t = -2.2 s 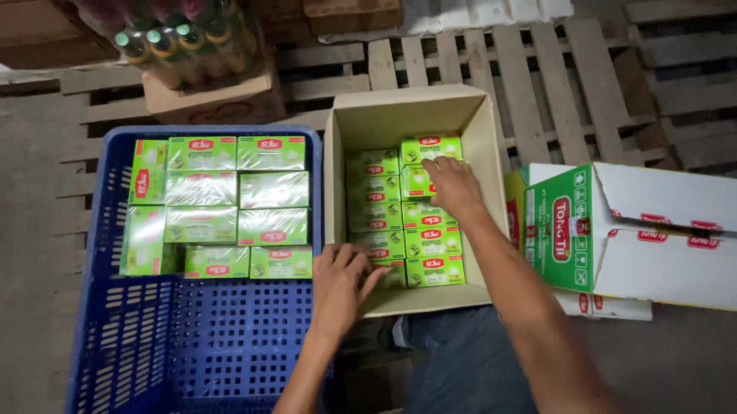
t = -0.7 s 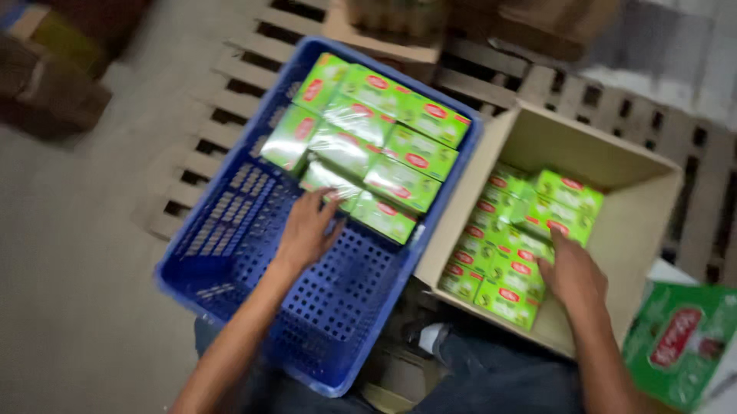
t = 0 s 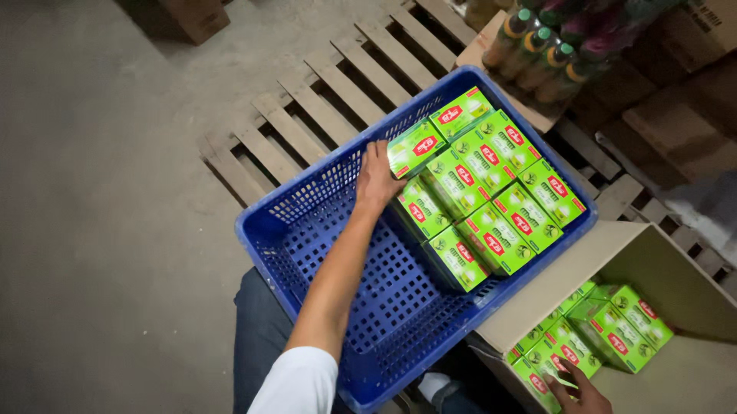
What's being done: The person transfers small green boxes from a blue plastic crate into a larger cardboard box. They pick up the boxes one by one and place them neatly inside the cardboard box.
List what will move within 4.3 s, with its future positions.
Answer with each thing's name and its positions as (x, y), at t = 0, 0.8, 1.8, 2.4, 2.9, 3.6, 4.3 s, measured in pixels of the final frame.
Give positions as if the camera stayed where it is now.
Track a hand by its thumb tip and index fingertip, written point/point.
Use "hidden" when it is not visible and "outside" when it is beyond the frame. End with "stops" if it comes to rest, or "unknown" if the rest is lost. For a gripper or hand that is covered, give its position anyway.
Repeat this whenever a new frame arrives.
small green tea box: (416, 147) (510, 251) (646, 369) (598, 351) (601, 356) (592, 348) (602, 353)
left hand: (407, 183)/(387, 145) (490, 241)/(477, 219) (612, 340)/(594, 326) (607, 375)/(606, 350) (601, 372)/(603, 354) (580, 361)/(591, 351) (447, 225)/(493, 203)
right hand: (546, 373)/(558, 359) (595, 378)/(628, 347) (625, 400)/(669, 369) (593, 376)/(622, 343) (608, 379)/(617, 343) (583, 370)/(606, 342) (592, 391)/(600, 380)

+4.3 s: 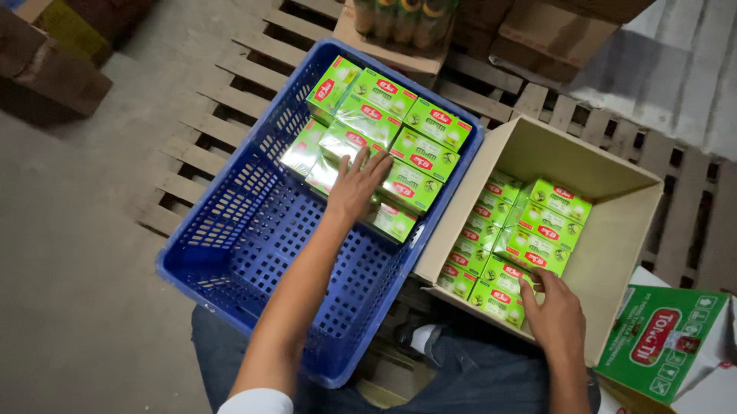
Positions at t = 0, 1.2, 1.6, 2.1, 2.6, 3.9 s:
small green tea box: (409, 184) (487, 224) (534, 256) (525, 272) stops
left hand: (361, 194)/(390, 158) (450, 248)/(463, 182) (503, 277)/(535, 219) (497, 263)/(521, 220) (500, 263)/(520, 226) (409, 241)/(418, 223)
right hand: (524, 284)/(530, 273) (548, 279)/(578, 240) (534, 290)/(550, 238) (533, 296)/(539, 256) (527, 302)/(531, 264) (536, 281)/(528, 267)

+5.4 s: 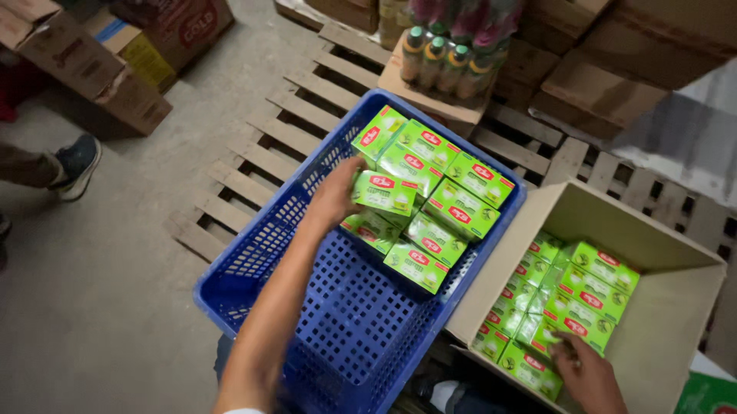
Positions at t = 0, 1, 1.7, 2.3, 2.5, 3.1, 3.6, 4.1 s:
small green tea box: (383, 193) (565, 343) (553, 365) (531, 369) (538, 368) (546, 374) stops
left hand: (365, 212)/(366, 166) (507, 346)/(555, 303) (534, 310)/(564, 292) (529, 316)/(565, 304) (530, 315)/(562, 305) (449, 284)/(459, 272) (376, 209)/(379, 186) (373, 174)/(401, 146)
right hand: (554, 350)/(553, 337) (555, 370)/(569, 322) (559, 402)/(555, 344) (542, 370)/(507, 349) (540, 366)/(507, 350) (562, 340)/(552, 328) (561, 342)/(562, 333) (559, 338)/(561, 328)

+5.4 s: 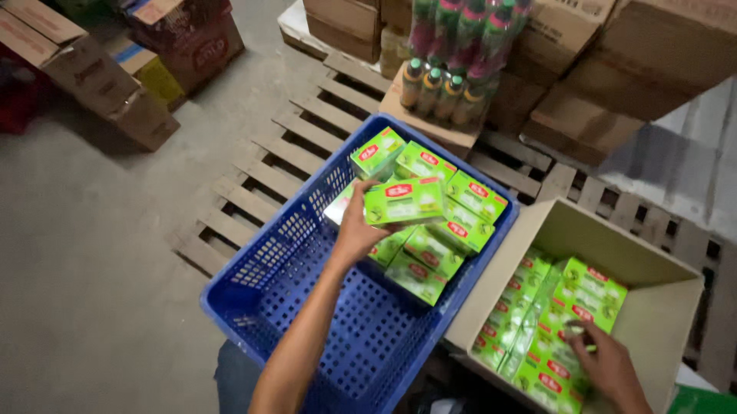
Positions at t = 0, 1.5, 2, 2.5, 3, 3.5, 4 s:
small green tea box: (404, 201) (559, 254) (544, 249) (541, 249) (548, 247) stops
left hand: (402, 229)/(380, 185) (553, 338)/(568, 311) (554, 334)/(566, 313) (549, 333)/(561, 315) (519, 303)/(531, 291) (425, 239)/(431, 200) (438, 205)/(449, 193)
right hand: (571, 338)/(568, 329) (545, 277)/(558, 240) (531, 268)/(545, 239) (538, 269)/(538, 243) (528, 305)/(525, 283) (558, 354)/(568, 339) (581, 356)/(581, 350)

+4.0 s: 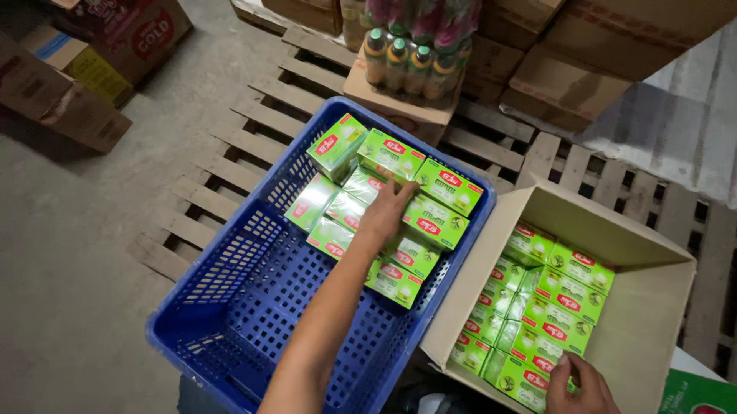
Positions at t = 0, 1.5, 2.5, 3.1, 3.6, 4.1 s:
small green tea box: (434, 221) (572, 359) (531, 267) (522, 268) (519, 265) (541, 282)
left hand: (407, 204)/(419, 190) (495, 350)/(533, 290) (485, 322)/(514, 290) (491, 322)/(518, 292) (495, 324)/(518, 295) (501, 320)/(517, 296)
right hand: (567, 360)/(567, 352) (541, 382)/(583, 315) (512, 284)/(528, 247) (506, 283)/(520, 249) (500, 278)/(516, 246) (493, 304)/(499, 276)

